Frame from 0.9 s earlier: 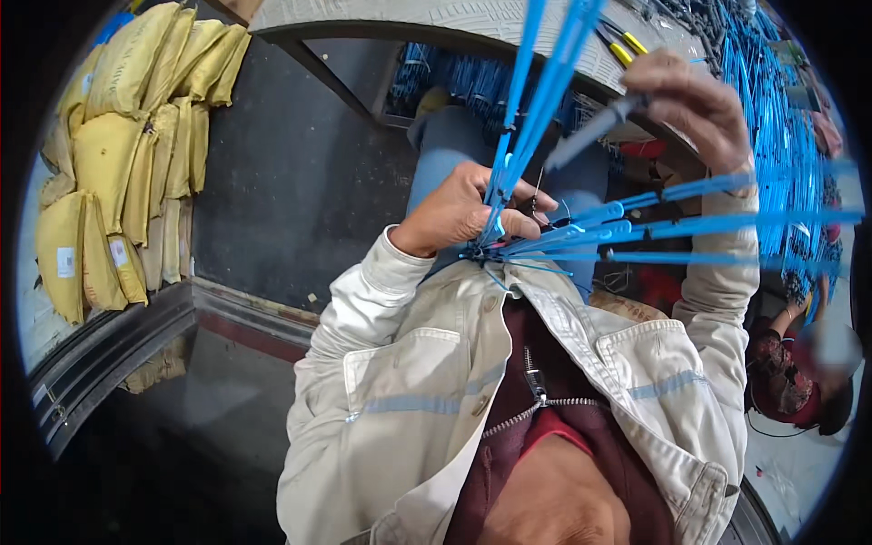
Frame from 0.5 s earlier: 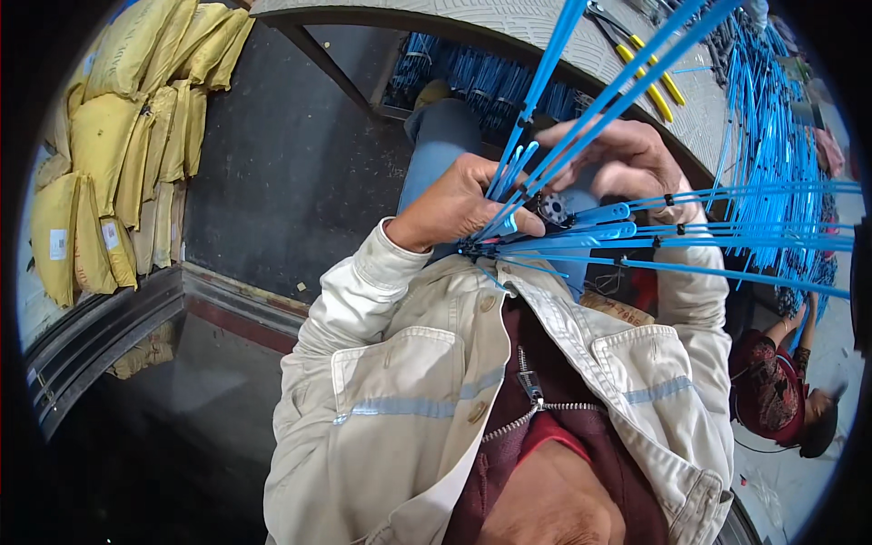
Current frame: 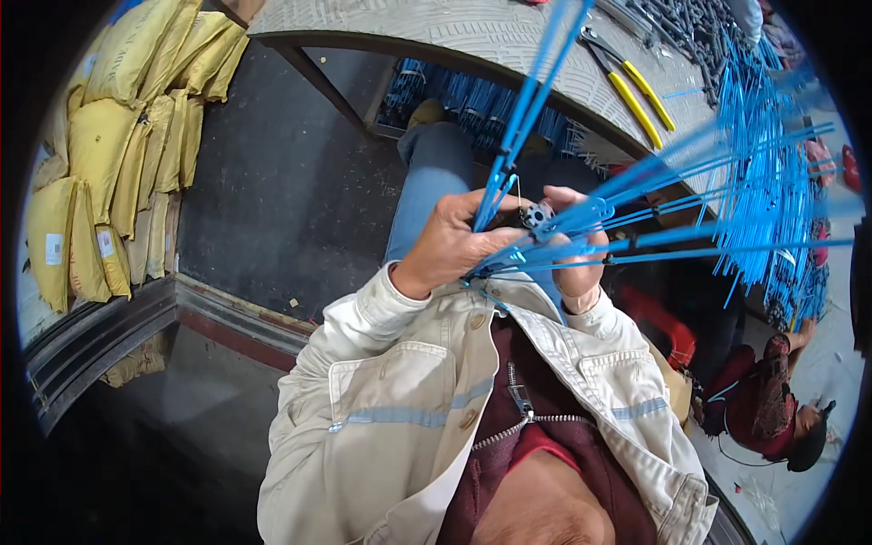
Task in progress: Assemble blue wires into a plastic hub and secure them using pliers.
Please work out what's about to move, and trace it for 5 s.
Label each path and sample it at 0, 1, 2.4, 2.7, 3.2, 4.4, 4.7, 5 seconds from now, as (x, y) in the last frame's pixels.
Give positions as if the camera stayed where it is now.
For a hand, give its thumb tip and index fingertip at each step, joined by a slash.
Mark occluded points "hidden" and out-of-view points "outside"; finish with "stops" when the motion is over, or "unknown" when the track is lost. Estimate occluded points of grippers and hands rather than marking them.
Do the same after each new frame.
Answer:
bundle of blue wire ribs: (525, 243) (502, 253) (547, 226) (541, 242) (539, 248) (528, 242) (511, 182) (487, 175)
grey plastic hub: (537, 215) (508, 221) (548, 205) (552, 228) (550, 225) (531, 228) (508, 191) (494, 170)
left hand: (521, 241)/(526, 215) (493, 242)/(492, 219) (520, 214)/(512, 178) (508, 190)/(519, 208) (515, 241)/(502, 232) (525, 231)/(522, 228) (427, 120)/(432, 111) (481, 210)/(463, 168)
right hand: (549, 232)/(556, 192) (526, 217)/(511, 206) (553, 224)/(549, 199) (557, 242)/(552, 212) (554, 243)/(551, 215) (542, 234)/(532, 193) (530, 189)/(530, 164) (491, 189)/(499, 158)

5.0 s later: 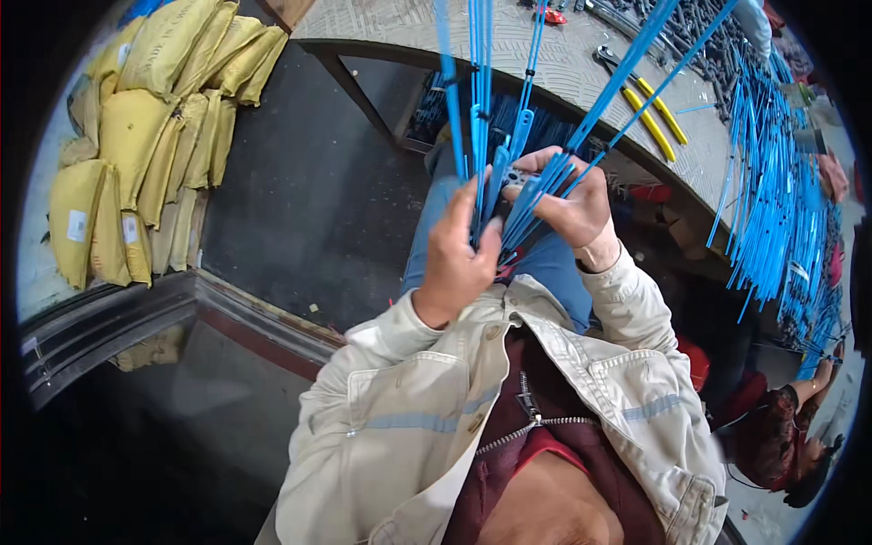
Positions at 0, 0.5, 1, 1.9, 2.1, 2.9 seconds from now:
bundle of blue wire ribs: (511, 184) (556, 216) (457, 211) (440, 234) (466, 203) (495, 224)
grey plastic hub: (518, 180) (560, 216) (525, 219) (458, 228) (479, 220) (485, 226)
left hand: (505, 216)/(489, 176) (542, 230)/(543, 206) (471, 222)/(480, 201) (481, 251)/(476, 228) (495, 234)/(488, 217) (508, 248)/(514, 220)
right hand: (514, 197)/(522, 169) (554, 229)/(565, 201) (490, 246)/(488, 250) (475, 254)/(482, 254) (492, 235)/(497, 244) (631, 104)/(646, 99)

